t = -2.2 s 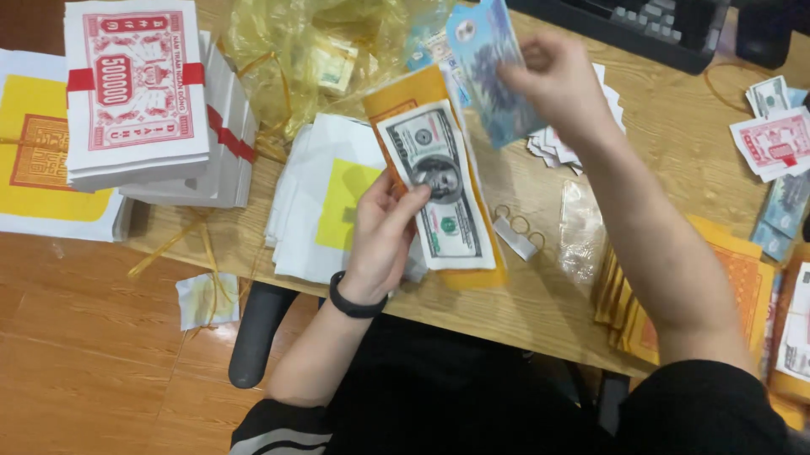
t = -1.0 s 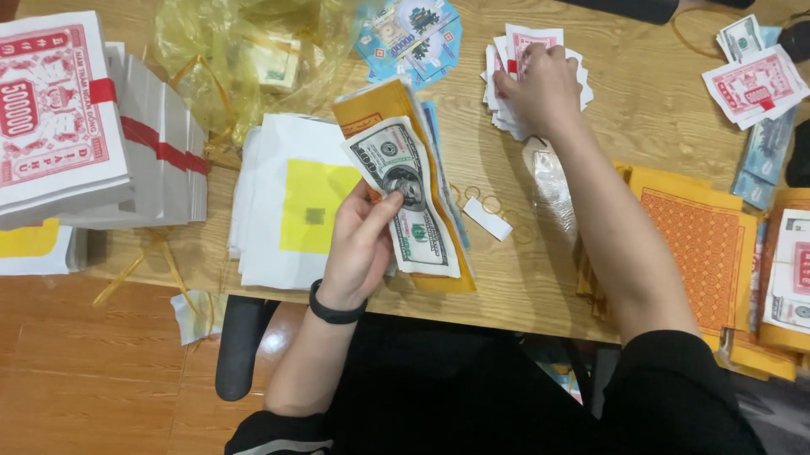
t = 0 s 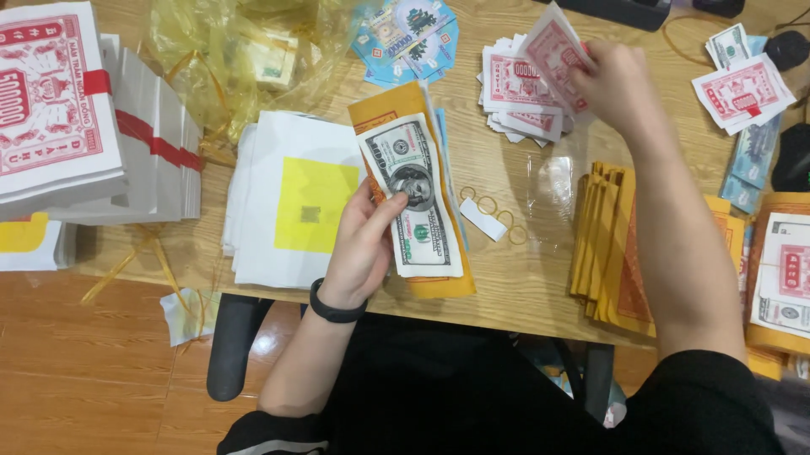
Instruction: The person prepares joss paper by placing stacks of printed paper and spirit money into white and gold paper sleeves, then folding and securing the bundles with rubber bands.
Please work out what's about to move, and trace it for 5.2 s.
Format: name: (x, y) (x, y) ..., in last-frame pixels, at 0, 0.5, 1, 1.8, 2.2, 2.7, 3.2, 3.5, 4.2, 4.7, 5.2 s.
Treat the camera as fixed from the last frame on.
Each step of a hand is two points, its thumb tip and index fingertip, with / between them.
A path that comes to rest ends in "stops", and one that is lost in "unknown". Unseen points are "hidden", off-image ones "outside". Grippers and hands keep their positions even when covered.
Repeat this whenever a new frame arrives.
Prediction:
gold joss paper bundle with imitation dollar bill: (410, 190) (446, 201) (458, 208) (404, 163) (432, 167) (445, 194) (451, 194) (457, 196) (464, 194) (489, 211) (420, 202)
red and white 500000 spirit money note: (561, 61) (483, 204) (498, 210) (468, 173) (485, 180) (469, 211) (499, 216) (504, 210) (483, 227) (482, 250) (431, 224)
left hand: (403, 196)/(401, 170) (438, 194)/(430, 170) (442, 195)/(449, 171) (427, 199)/(390, 166) (446, 210)/(409, 172) (455, 217)/(424, 178) (464, 228)/(443, 194) (472, 233)/(446, 202) (470, 230)/(453, 189) (464, 232)/(460, 202) (406, 208)/(405, 208)
right hand: (579, 70)/(574, 74) (492, 226)/(466, 204) (493, 242)/(470, 214) (461, 225)/(490, 154) (492, 225)/(516, 152) (480, 197)/(494, 121) (492, 218)/(548, 156) (506, 193)/(539, 186) (515, 210)/(517, 179) (484, 233)/(499, 210) (470, 195)/(472, 183)

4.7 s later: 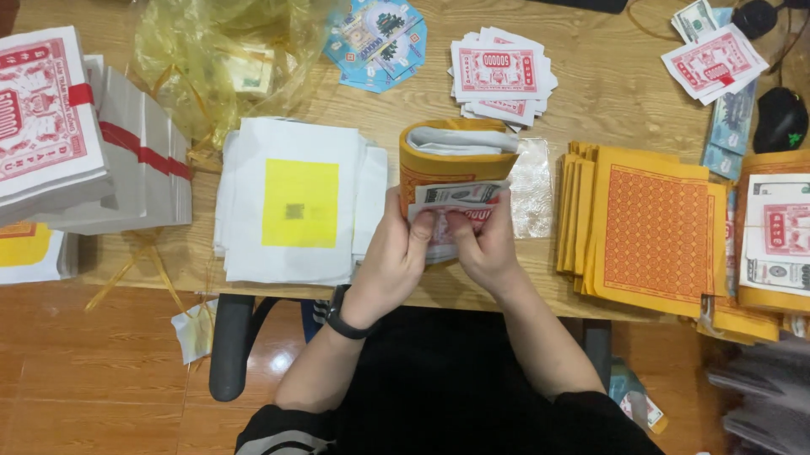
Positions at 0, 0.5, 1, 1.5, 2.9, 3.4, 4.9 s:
gold joss paper bundle with imitation dollar bill: (456, 187) (388, 182) (440, 217) (442, 211) (445, 221) (445, 211) (499, 200)
red and white 500000 spirit money note: (453, 225) (400, 203) (445, 235) (448, 224) (450, 231) (453, 228) (512, 167)
thin yellow rubber band: hidden (440, 176) hidden hidden (487, 214) (515, 142) (505, 197)
left hand: (426, 204)/(427, 180) (373, 188)/(375, 190) (422, 206)/(432, 197) (427, 195)/(442, 187) (433, 197)/(449, 197) (429, 199)/(441, 186) (452, 267)/(506, 194)
right hand: (457, 211)/(469, 188) (447, 181)/(448, 169) (441, 180)/(444, 161) (430, 192)/(426, 176) (469, 221)/(468, 220) (516, 207)/(520, 151) (482, 214)/(538, 173)

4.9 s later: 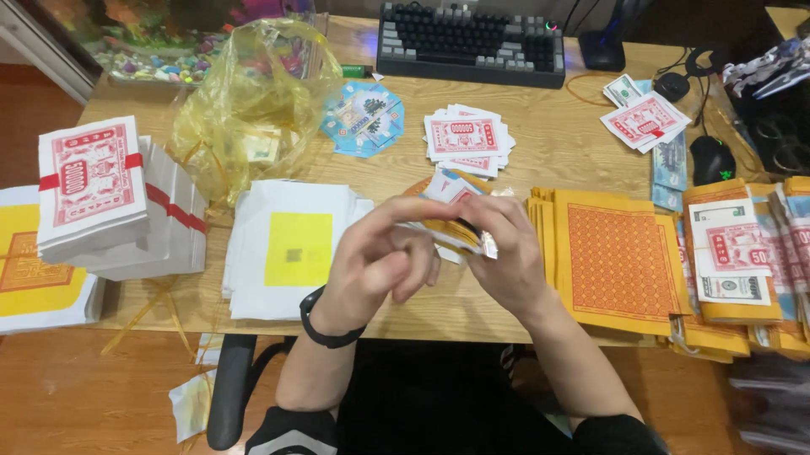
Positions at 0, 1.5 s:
gold joss paper bundle with imitation dollar bill: (449, 217) (469, 174)
thin yellow rubber band: (453, 215) (463, 176)
left hand: (411, 260)/(448, 208) (432, 193)/(428, 163)
right hand: (447, 238)/(477, 196) (500, 184)/(491, 176)

